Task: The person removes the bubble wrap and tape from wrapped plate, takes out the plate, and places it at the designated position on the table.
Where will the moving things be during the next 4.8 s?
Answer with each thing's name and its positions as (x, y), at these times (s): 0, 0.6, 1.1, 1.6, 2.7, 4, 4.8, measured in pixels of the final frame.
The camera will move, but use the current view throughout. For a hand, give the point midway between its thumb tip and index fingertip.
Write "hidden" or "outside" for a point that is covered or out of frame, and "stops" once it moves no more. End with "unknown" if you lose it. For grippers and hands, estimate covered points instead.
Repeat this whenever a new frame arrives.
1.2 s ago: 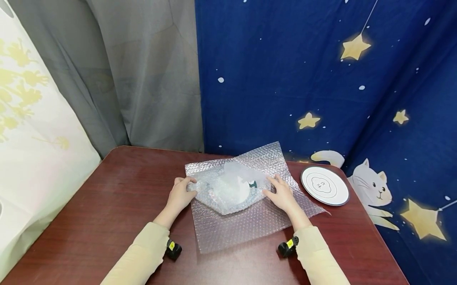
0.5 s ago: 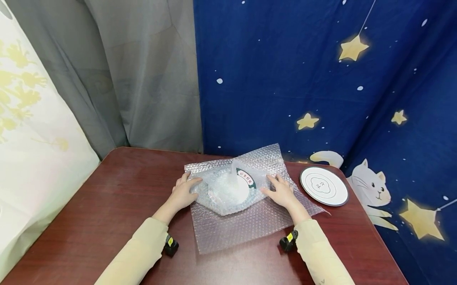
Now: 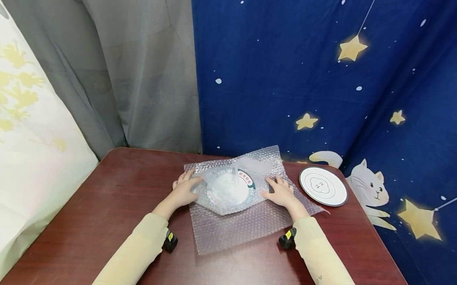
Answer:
bubble wrap sheet: (230, 188) (230, 187) (230, 186) (229, 185) (231, 178) stops
left hand: (195, 187) (198, 180) (196, 174) (197, 169) (198, 163) (191, 175) (187, 179)

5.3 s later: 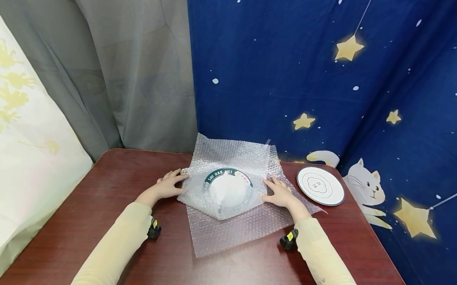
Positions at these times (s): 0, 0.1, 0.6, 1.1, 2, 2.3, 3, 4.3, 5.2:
bubble wrap sheet: (228, 180) (228, 180) (227, 185) (226, 191) stops

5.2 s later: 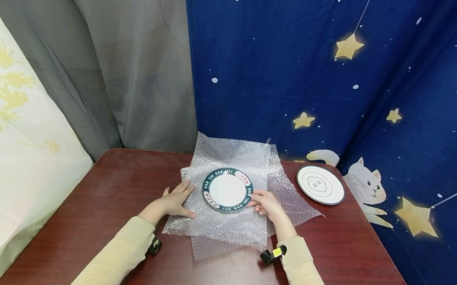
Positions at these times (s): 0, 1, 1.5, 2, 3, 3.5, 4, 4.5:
green-rimmed white plate: (228, 190) (230, 191) (231, 191) (234, 186) (256, 175) (270, 171) (281, 170) (291, 171)
right hand: (245, 195) (248, 203) (249, 203) (252, 200) (271, 193) (282, 189) (292, 189) (299, 189)

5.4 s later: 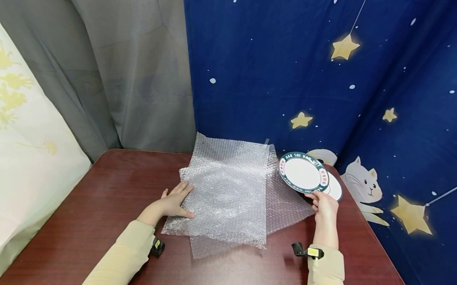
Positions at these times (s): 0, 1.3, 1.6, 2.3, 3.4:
green-rimmed white plate: (303, 173) (316, 182) (317, 183) stops
right hand: (310, 191) (317, 198) stops

